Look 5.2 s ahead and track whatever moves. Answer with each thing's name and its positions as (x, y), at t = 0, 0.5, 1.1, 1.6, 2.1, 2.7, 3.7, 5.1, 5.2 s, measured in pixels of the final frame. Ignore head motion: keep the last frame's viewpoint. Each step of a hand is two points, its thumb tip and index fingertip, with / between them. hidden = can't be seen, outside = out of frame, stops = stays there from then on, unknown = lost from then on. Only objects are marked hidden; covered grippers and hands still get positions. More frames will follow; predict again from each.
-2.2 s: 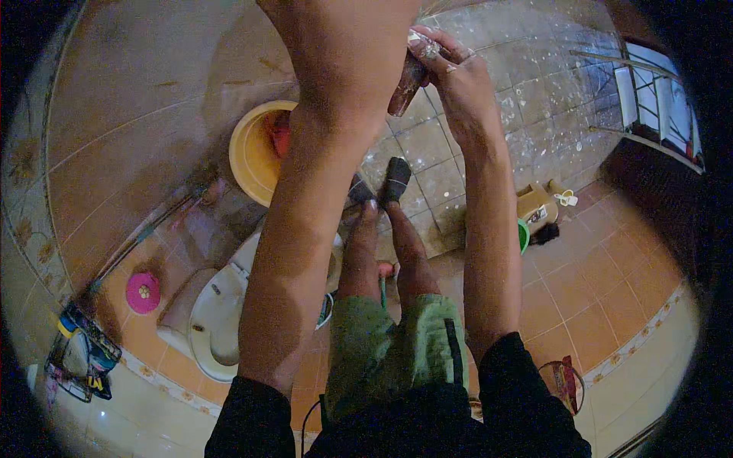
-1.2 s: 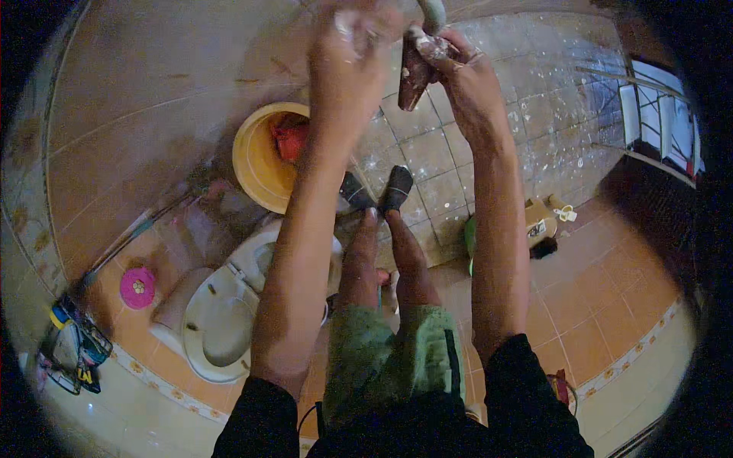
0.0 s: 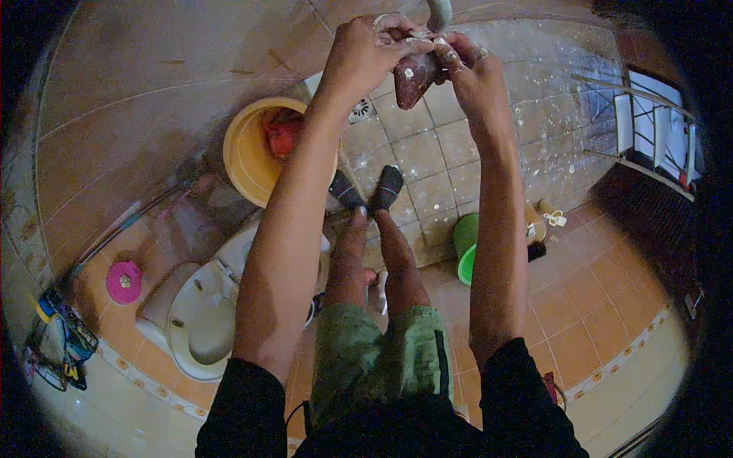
reddish-brown sandpaper sheet: (416, 76) (415, 85) (410, 74) (412, 69) (418, 72) (398, 60) (413, 57) stops
left hand: (427, 49)/(410, 36) (414, 46)/(414, 43) (414, 42)/(409, 40) (399, 35)/(394, 33) (413, 48)/(411, 41) (400, 46)/(401, 40) (409, 45)/(412, 40) (390, 36)/(392, 29) (396, 33)/(396, 27)
right hand: (434, 43)/(428, 42) (429, 49)/(428, 47) (429, 52)/(431, 47) (436, 51)/(431, 47) (422, 53)/(426, 43) (411, 59)/(409, 45) (418, 53)/(414, 32) (433, 47)/(435, 38) (443, 44)/(441, 39)

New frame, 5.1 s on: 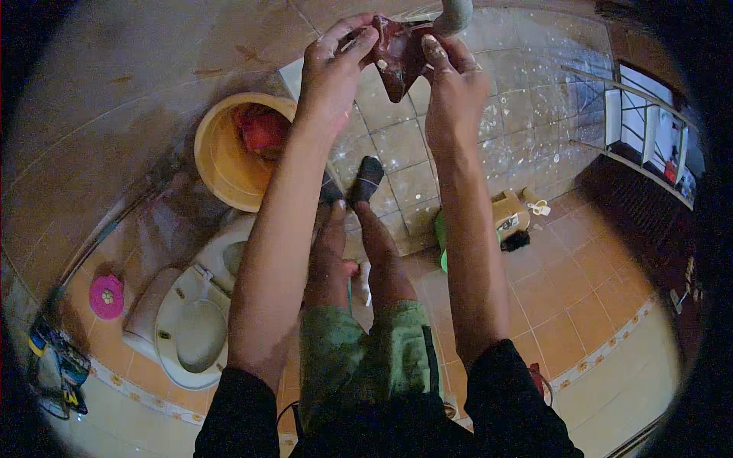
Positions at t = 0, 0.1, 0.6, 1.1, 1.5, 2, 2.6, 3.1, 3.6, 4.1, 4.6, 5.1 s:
reddish-brown sandpaper sheet: (400, 55) (404, 53) (411, 66) (393, 54) (402, 51) (399, 48) (412, 39) (409, 26) (417, 25) (417, 29) (408, 26) (397, 29)
left hand: (375, 27)/(378, 19) (383, 24)/(383, 17) (400, 38)/(398, 35) (391, 39)/(395, 34) (389, 35)/(393, 31) (382, 30)/(390, 28) (398, 39)/(394, 29) (399, 36)/(389, 26) (406, 44)/(403, 31) (405, 51)/(398, 40) (392, 35)/(388, 32) (387, 44)/(380, 40)
right hand: (425, 41)/(426, 31) (436, 38)/(433, 31) (421, 47)/(427, 36) (409, 57)/(404, 35) (409, 58)/(407, 32) (403, 58)/(401, 35) (444, 28)/(437, 20) (413, 43)/(416, 31) (414, 55)/(419, 43) (411, 55)/(412, 42) (407, 49)/(408, 37) (397, 57)/(401, 44)

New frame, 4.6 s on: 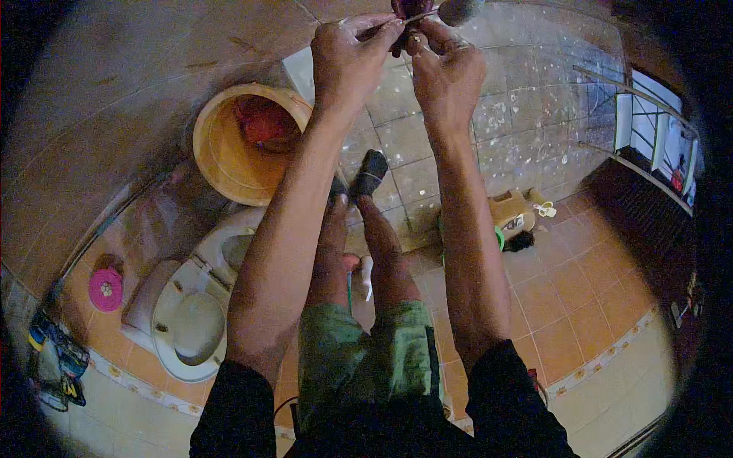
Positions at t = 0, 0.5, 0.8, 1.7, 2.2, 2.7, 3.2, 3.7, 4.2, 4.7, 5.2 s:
reddish-brown sandpaper sheet: (410, 16) (399, 19) (409, 14) (402, 22) (417, 25) (423, 28) (402, 35) (391, 36) (350, 40) (311, 127) (231, 280)
left hand: (393, 25)/(389, 22) (388, 34)/(381, 31) (400, 23)/(394, 20) (365, 11)/(359, 3) (395, 29)/(391, 23) (409, 41)/(398, 33) (390, 41)/(383, 37) (377, 42)/(373, 38) (344, 34)/(347, 30) (301, 134)/(302, 129) (217, 287)/(225, 268)
right hand: (409, 41)/(411, 27) (398, 49)/(402, 35) (405, 40)/(412, 30) (430, 33)/(423, 21) (416, 47)/(422, 41) (422, 49)/(423, 42) (406, 54)/(413, 47) (402, 54)/(405, 47) (517, 28)/(497, 8) unknown

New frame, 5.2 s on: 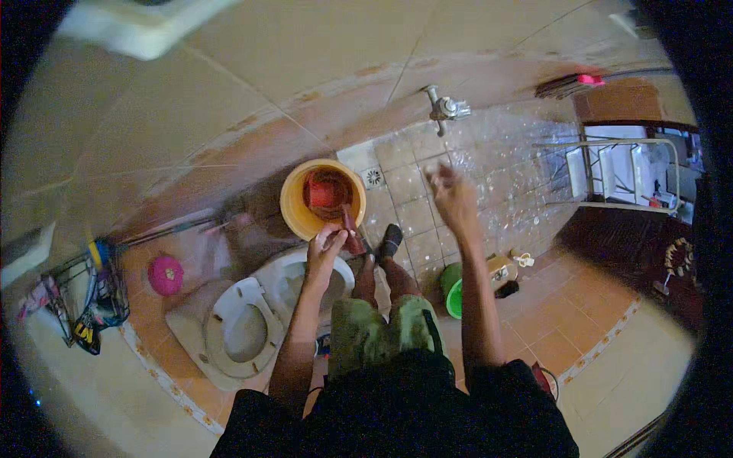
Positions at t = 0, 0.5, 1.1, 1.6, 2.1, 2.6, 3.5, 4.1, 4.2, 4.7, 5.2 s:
reddish-brown sandpaper sheet: (350, 231) (324, 258) (196, 279) (205, 335) (230, 351) (296, 371) (338, 369) (425, 203) (456, 185) (495, 90) hidden
left hand: (344, 231)/(345, 228) (292, 293)/(294, 259) (211, 331)/(211, 304) (158, 360)/(157, 329) (186, 374)/(191, 345) (237, 405)/(239, 337) (240, 389)/(243, 364) (211, 252)/(189, 222) (53, 210)/(47, 183) unknown
right hand: (425, 173)/(435, 168) (325, 269)/(326, 244) (237, 315)/(237, 290) (250, 335)/(253, 319) (271, 356)/(277, 323) (322, 374)/(355, 337) (406, 390)/(383, 282) (383, 234)/(394, 172) (412, 207)/(430, 153) (493, 106)/(515, 63) unknown

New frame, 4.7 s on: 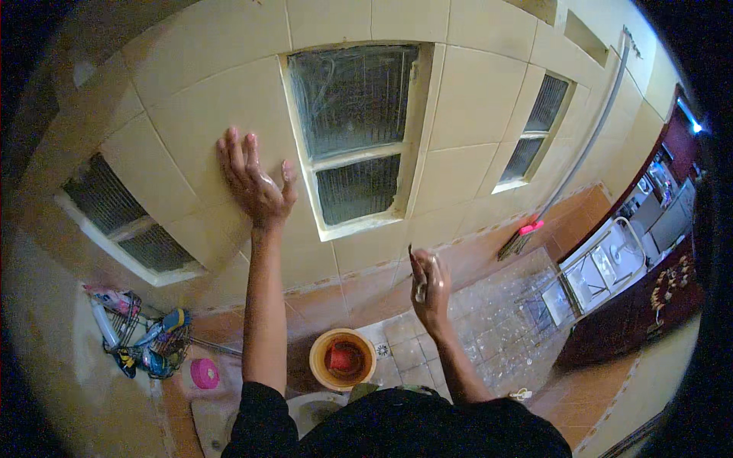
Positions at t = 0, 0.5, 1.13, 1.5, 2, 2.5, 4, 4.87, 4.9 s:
reddish-brown sandpaper sheet: (412, 261) (411, 108) (393, 107) (389, 106) (389, 84) (385, 100) (380, 108) (395, 129) (397, 128)
right hand: (414, 266)/(415, 252) (413, 100)/(414, 73) (409, 117)/(409, 81) (402, 117)/(404, 80) (402, 107)/(408, 59) (399, 117)/(402, 74) (403, 128)/(399, 86) (403, 134)/(403, 97) (401, 130)/(403, 95)

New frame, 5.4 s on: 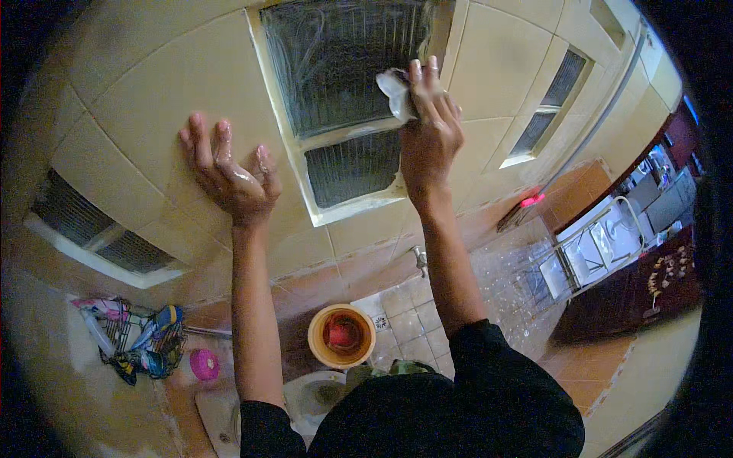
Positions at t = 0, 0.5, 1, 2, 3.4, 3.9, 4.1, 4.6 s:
reddish-brown sandpaper sheet: (397, 93) (427, 120) (395, 80) (388, 45) (379, 55) (379, 22) (387, 48) (382, 32)
right hand: (412, 101)/(413, 58) (426, 114)/(429, 84) (413, 91)/(409, 49) (409, 95)/(403, 33) (403, 95)/(404, 37) (411, 74)/(409, 10) (406, 77)/(406, 18) (407, 78)/(405, 16)

